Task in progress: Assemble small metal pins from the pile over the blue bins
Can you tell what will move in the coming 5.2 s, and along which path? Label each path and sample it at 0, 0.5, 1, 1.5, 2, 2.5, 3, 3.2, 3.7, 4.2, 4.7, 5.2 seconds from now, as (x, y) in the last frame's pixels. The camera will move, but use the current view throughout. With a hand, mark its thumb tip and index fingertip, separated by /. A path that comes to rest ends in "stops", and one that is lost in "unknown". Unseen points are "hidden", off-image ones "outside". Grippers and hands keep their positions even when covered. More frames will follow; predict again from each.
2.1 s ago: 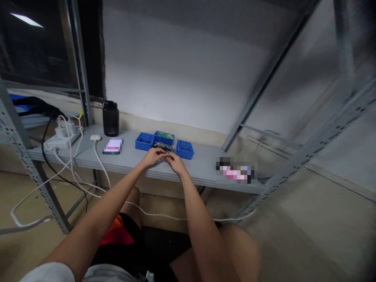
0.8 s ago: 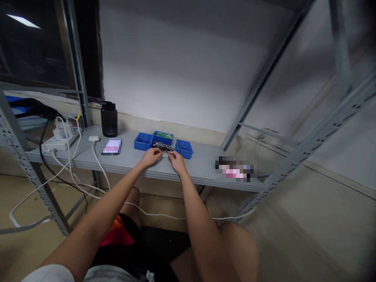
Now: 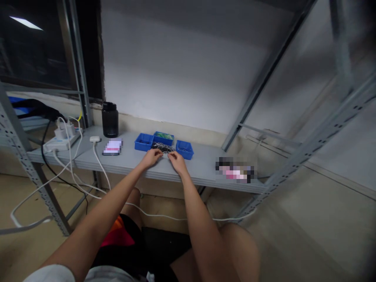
small silver metal pin: (165, 154) (164, 155) (168, 157) (165, 155) (179, 145) hidden hidden hidden hidden hidden hidden hidden
right hand: (168, 155)/(167, 156) (164, 160)/(163, 161) (171, 152)/(170, 157) (169, 156)/(168, 156) (180, 148)/(178, 147) (183, 153)/(181, 152) (162, 154)/(164, 154) (164, 153)/(163, 154) (169, 158)/(166, 160) (170, 161)/(167, 162) stops

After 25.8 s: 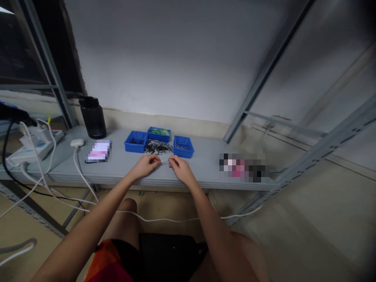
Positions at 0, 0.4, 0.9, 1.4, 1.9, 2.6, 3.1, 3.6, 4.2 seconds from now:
small silver metal pin: (164, 161) (165, 161) (164, 160) (164, 160) (164, 161) (163, 162) (165, 159) (165, 160) (171, 154)
left hand: (160, 162)/(160, 164) (160, 161)/(160, 163) (159, 162)/(159, 164) (160, 160)/(160, 163) (160, 164)/(161, 165) (160, 159)/(160, 162) (160, 160)/(160, 164) (160, 161)/(161, 163) (152, 158)/(154, 156)
right hand: (170, 161)/(168, 163) (169, 161)/(167, 164) (169, 162)/(167, 162) (168, 162)/(166, 165) (169, 161)/(167, 162) (166, 165)/(164, 167) (170, 160)/(169, 158) (169, 162)/(167, 163) (172, 160)/(170, 155)

